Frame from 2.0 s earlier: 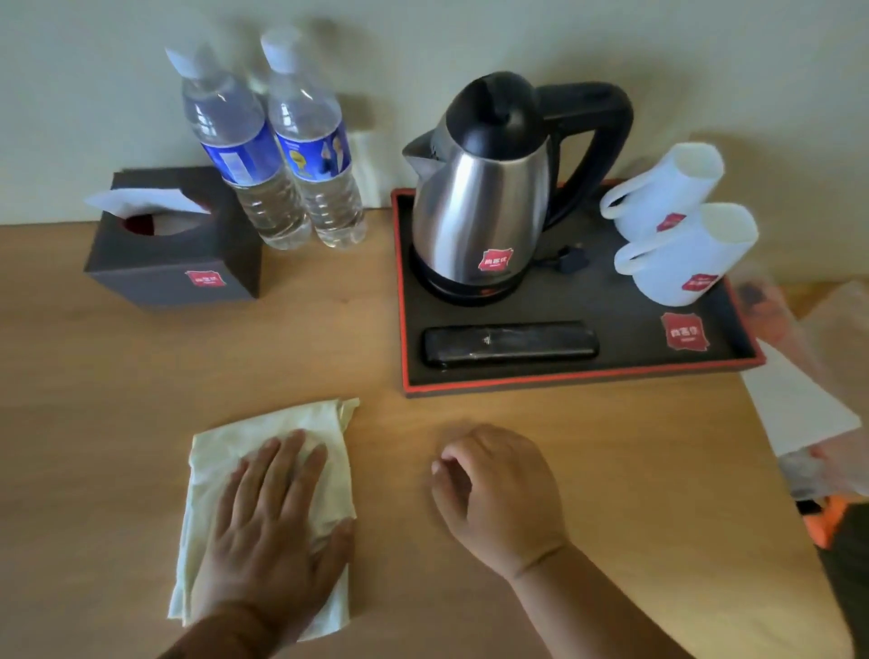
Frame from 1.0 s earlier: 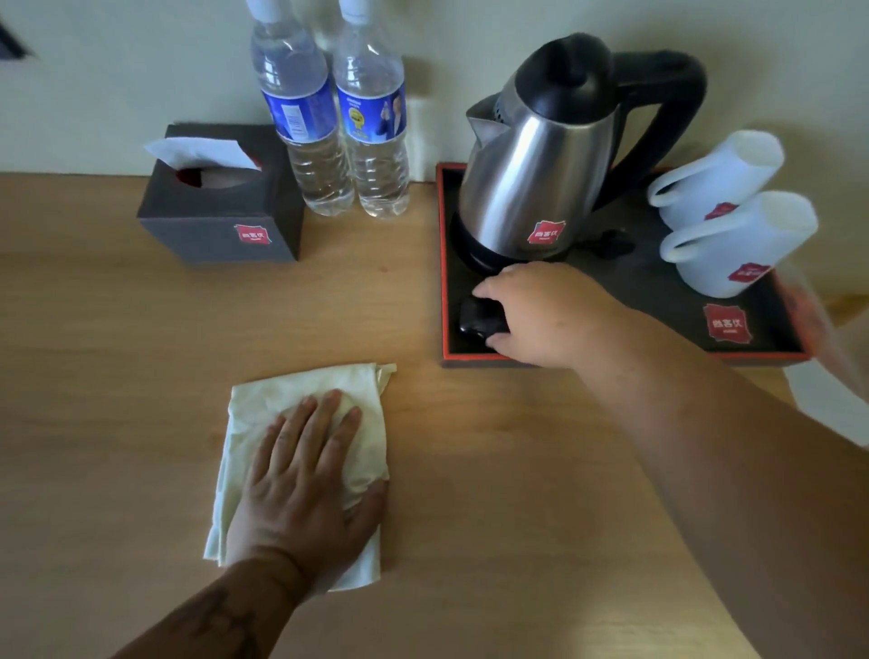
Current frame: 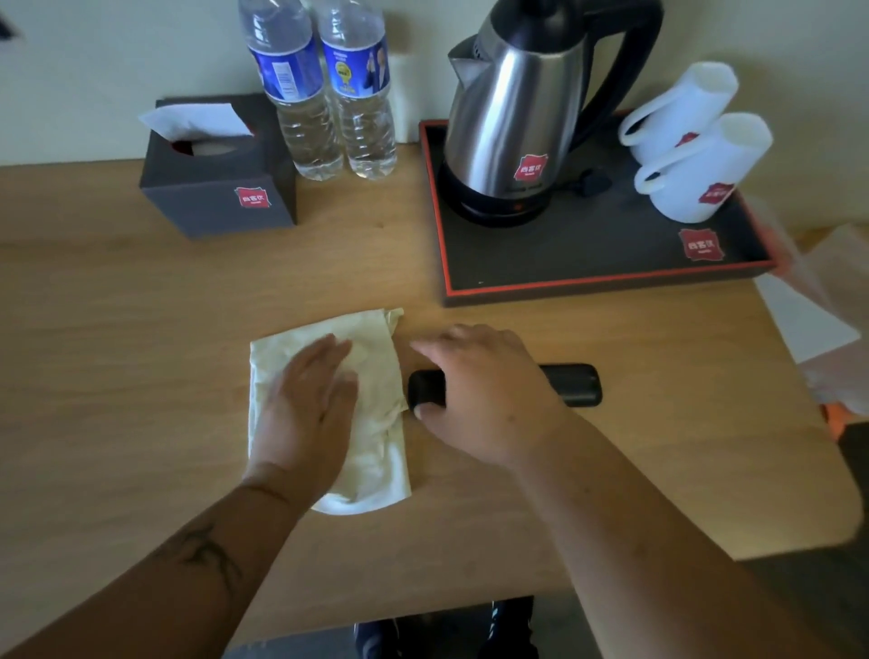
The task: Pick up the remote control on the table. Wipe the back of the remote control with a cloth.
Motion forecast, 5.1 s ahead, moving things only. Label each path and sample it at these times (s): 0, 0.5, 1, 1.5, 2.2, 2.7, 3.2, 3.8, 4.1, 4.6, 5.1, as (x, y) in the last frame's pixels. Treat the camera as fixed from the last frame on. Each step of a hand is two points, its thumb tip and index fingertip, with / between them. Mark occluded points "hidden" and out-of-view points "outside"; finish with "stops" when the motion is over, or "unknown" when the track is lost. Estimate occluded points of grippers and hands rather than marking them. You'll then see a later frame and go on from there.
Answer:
black remote control: (505, 387) (510, 390) (510, 390) (484, 391) (457, 392) (457, 393) (457, 392) (458, 387) (459, 391) (455, 392) (452, 395)
pale yellow cloth: (333, 410) (332, 412) (447, 419) (563, 348) (500, 403) (510, 408) (498, 410) (453, 412) (491, 389) (493, 375) (471, 399)
left hand: (346, 372)/(345, 342) (328, 365)/(344, 356) (375, 331)/(384, 357) (421, 426)/(418, 373) (408, 437)/(389, 389) (408, 435)/(389, 387) (406, 436)/(389, 386) (394, 433)/(384, 387) (406, 437)/(387, 386) stops
right hand: (413, 406)/(413, 355) (264, 476)/(336, 327) (457, 389)/(417, 342) (559, 340)/(554, 307) (437, 450)/(435, 414) (458, 470)/(447, 429) (458, 473)/(449, 432) (406, 463)/(390, 399) (477, 410)/(467, 354) (471, 369)/(460, 335) (474, 394)/(445, 383)

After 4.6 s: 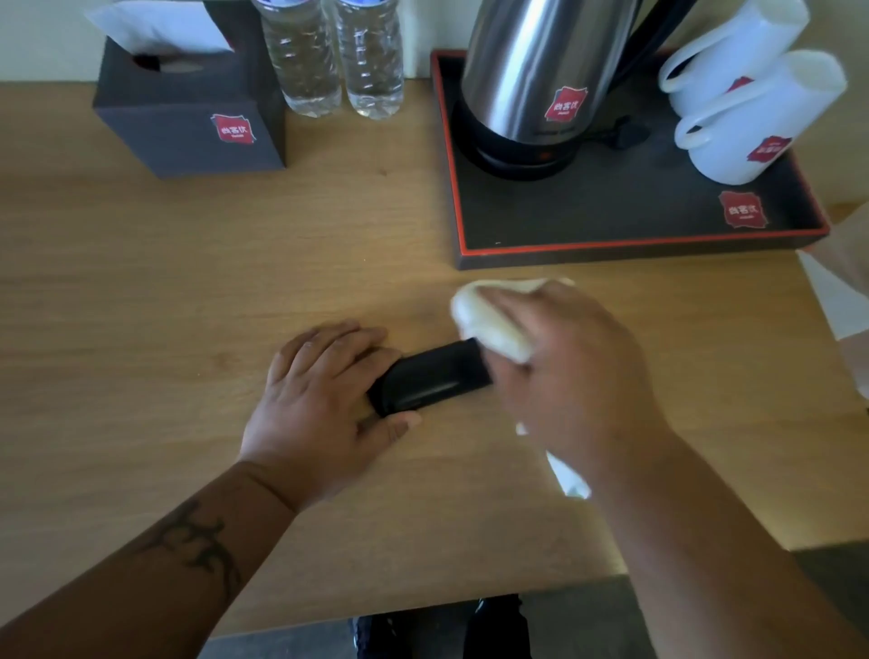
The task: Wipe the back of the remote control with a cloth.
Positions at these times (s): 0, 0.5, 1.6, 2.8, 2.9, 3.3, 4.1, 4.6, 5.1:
black remote control: (471, 365) (467, 369) (471, 367) (496, 372) (496, 372) (487, 350) (475, 384) (483, 377) (458, 378)
pale yellow cloth: (516, 347) (485, 374) (568, 360) (498, 448) (486, 446) (504, 455) (360, 415) (428, 480) (539, 395)
left hand: (413, 414)/(392, 353) (410, 413)/(391, 353) (410, 411)/(392, 353) (521, 441)/(460, 326) (502, 432)/(412, 316) (481, 401)/(457, 406) (324, 325)/(297, 343) (455, 394)/(412, 417) (387, 391)/(367, 341)
right hand: (491, 340)/(479, 299) (490, 368)/(457, 355) (577, 374)/(554, 311) (528, 407)/(498, 349) (535, 415)/(510, 360) (510, 391)/(489, 367) (520, 423)/(489, 373) (507, 427)/(492, 312) (521, 352)/(535, 309)

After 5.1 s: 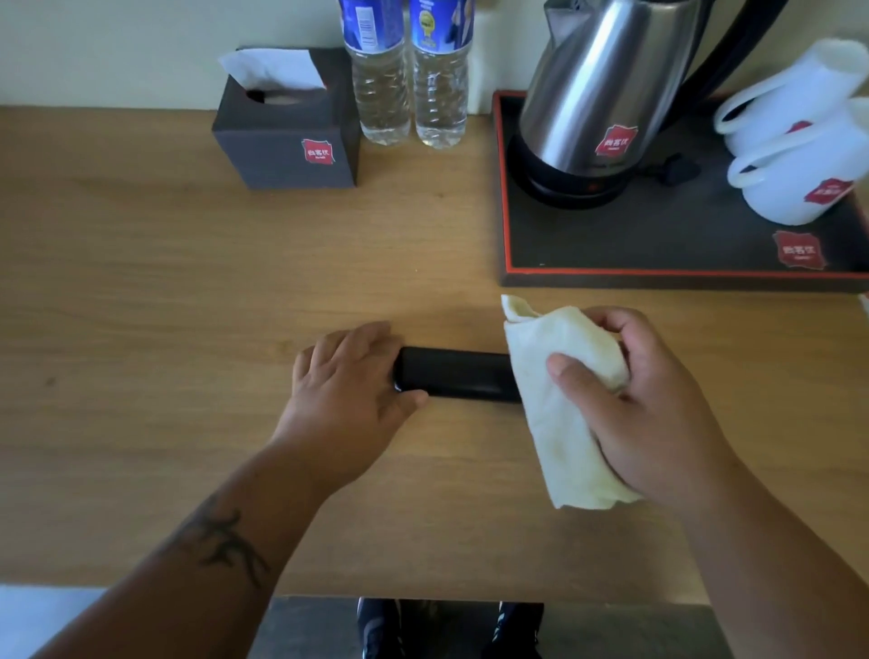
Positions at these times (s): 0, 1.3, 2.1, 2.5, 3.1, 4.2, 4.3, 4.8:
black remote control: (494, 376) (507, 366) (513, 365) (521, 355) (484, 367) (465, 352) (461, 341) (438, 345)
pale yellow cloth: (570, 402) (450, 393) (635, 387) (629, 399) (579, 371) (479, 358) (475, 348) (498, 367)
left hand: (427, 387)/(412, 342) (420, 401)/(418, 393) (439, 405)/(443, 351) (483, 388)/(484, 309) (434, 424)/(412, 339) (425, 364)/(400, 312) (439, 378)/(403, 306) (440, 300)/(458, 301)
right hand: (555, 360)/(572, 322) (434, 369)/(445, 344) (631, 330)/(625, 337) (630, 342)/(623, 355) (567, 371)/(604, 311) (455, 406)/(457, 312) (449, 387)/(456, 303) (452, 359)/(469, 298)

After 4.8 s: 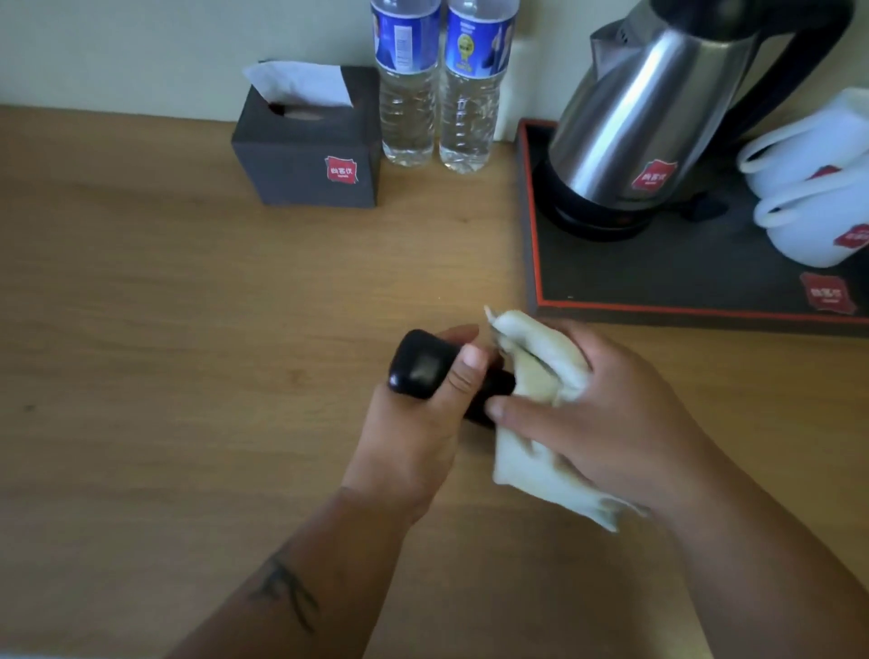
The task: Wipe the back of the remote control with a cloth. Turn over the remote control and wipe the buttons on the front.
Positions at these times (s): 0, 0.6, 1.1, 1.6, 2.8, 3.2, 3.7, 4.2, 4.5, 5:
black remote control: (478, 387) (519, 461) (539, 389) (468, 422) (502, 426) (510, 415) (506, 408) (507, 410) (511, 408) (503, 400)
pale yellow cloth: (546, 414) (568, 369) (657, 442) (661, 444) (458, 398) (425, 430) (448, 423) (441, 423) (465, 461) (438, 447)
left hand: (484, 339)/(499, 338) (547, 384)/(542, 399) (583, 393)/(561, 387) (602, 454)/(555, 360) (438, 464)/(411, 408) (435, 461)/(409, 421) (428, 450)/(396, 432) (426, 446)/(393, 437) (421, 447)/(411, 405) (426, 448)/(410, 419)
right hand: (495, 404)/(513, 337) (523, 337)/(499, 308) (612, 376)/(601, 383) (642, 397)/(636, 361) (514, 417)/(469, 345) (449, 448)/(416, 402) (426, 446)/(410, 394) (440, 434)/(411, 406) (468, 467)/(439, 479) (432, 442)/(422, 446)

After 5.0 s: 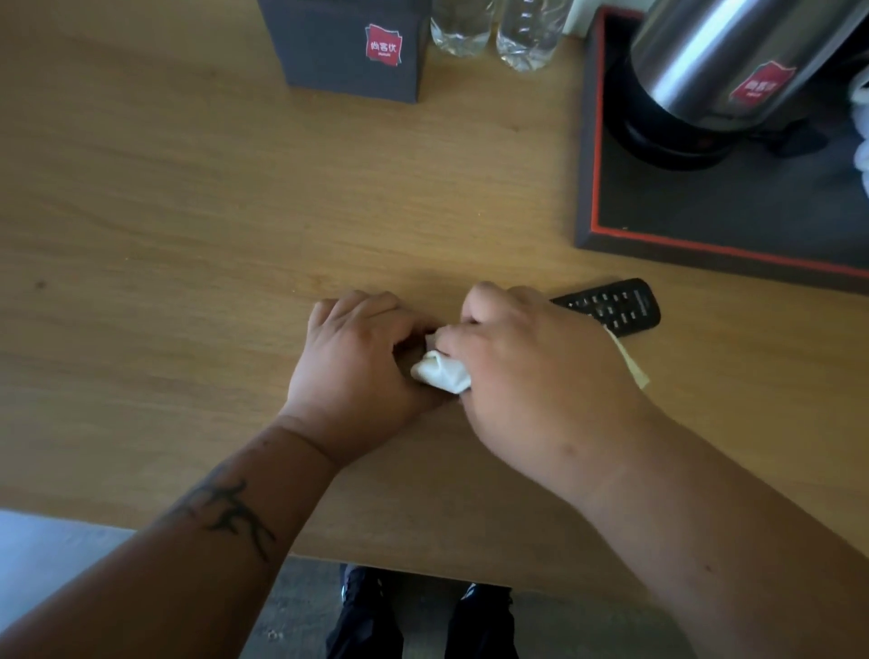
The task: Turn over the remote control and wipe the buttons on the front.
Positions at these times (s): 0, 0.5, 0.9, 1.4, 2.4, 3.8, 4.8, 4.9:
black remote control: (542, 327) (542, 327) (541, 332) (551, 338) (547, 336) (553, 349) (544, 351) (544, 351)
pale yellow cloth: (468, 367) (440, 327) (503, 388) (472, 343) (462, 311) (549, 362) (576, 397) (572, 397)
left hand: (453, 368)/(437, 339) (452, 361)/(427, 342) (461, 377)/(443, 328) (469, 381)/(435, 339) (455, 366)/(430, 348) (469, 386)/(448, 321) stops
right hand: (463, 361)/(450, 365) (454, 366)/(458, 358) (521, 402)/(509, 396) (485, 380)/(463, 344) (454, 337)/(454, 316) (545, 411)/(533, 366) (573, 361)/(543, 362) (572, 358)/(538, 366)

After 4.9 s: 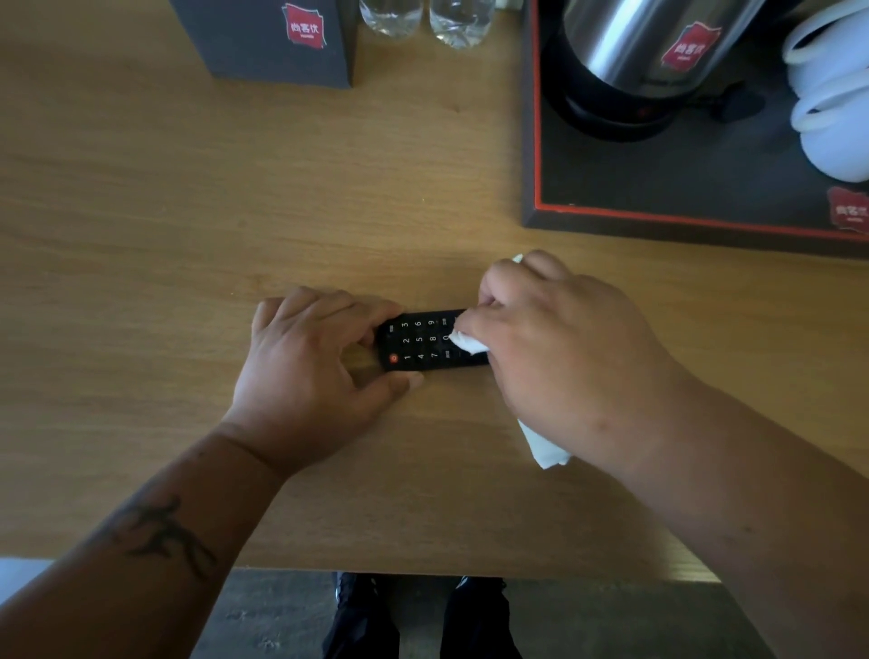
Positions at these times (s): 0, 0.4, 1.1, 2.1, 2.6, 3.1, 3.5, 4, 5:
pale yellow cloth: (524, 378) (549, 386) (493, 392) (476, 383) (447, 384) (437, 384) (426, 370) (552, 382) (578, 360)
left hand: (419, 375)/(400, 307) (420, 375)/(402, 307) (418, 377)/(397, 312) (418, 375)/(400, 313) (404, 364)/(392, 346) (405, 363)/(371, 349) (405, 364)/(387, 340) (419, 376)/(399, 316) (424, 391)/(403, 305)
right hand: (521, 338)/(489, 350) (518, 335)/(479, 332) (436, 357)/(441, 365) (414, 333)/(421, 337) (392, 350)/(394, 355) (379, 328)/(394, 333) (376, 387)/(385, 334) (571, 349)/(533, 317) (585, 363)/(553, 327)

